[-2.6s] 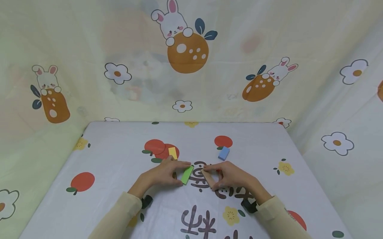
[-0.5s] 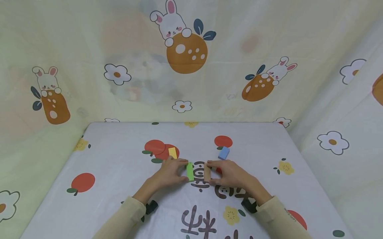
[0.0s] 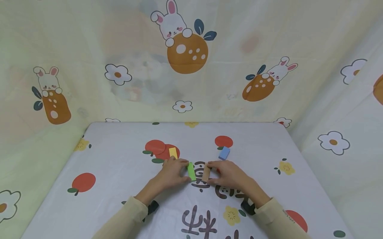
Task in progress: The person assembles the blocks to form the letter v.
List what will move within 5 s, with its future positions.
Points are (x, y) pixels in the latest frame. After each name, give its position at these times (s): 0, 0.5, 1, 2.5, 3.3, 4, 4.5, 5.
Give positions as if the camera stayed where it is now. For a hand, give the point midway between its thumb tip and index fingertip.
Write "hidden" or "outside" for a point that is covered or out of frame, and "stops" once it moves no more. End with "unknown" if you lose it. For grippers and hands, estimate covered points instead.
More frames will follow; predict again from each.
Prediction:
left hand: (197, 170) (198, 170) (198, 171) (198, 171) (197, 167) (206, 180) stops
right hand: (213, 172) (212, 173) (211, 173) (211, 174) (218, 164) (231, 152) stops

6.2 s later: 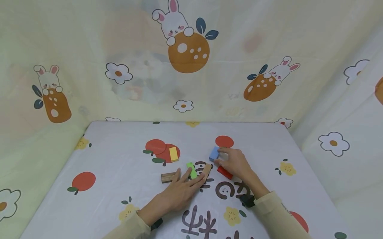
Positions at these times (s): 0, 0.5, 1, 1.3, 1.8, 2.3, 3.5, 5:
right hand: (222, 154) (221, 157) (221, 158) (222, 154) (222, 156) (220, 156) (220, 157) (226, 172)

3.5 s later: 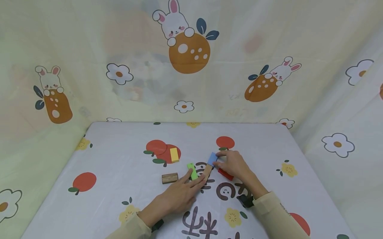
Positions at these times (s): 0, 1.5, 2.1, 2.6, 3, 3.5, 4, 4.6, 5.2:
red block: (226, 174) (226, 174) (227, 172) (225, 170) (225, 169) (224, 170) (225, 161) (226, 154) (224, 152)
right hand: (221, 158) (227, 172) (228, 172) (227, 169) (228, 168) (228, 169) (230, 160) (230, 154) (229, 152)

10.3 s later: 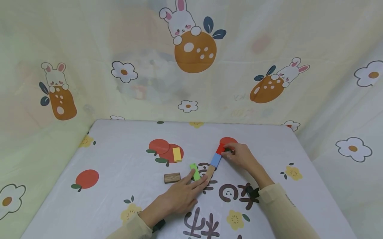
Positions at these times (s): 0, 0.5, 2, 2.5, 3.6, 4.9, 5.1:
right hand: (228, 150) (229, 149) (219, 161) stops

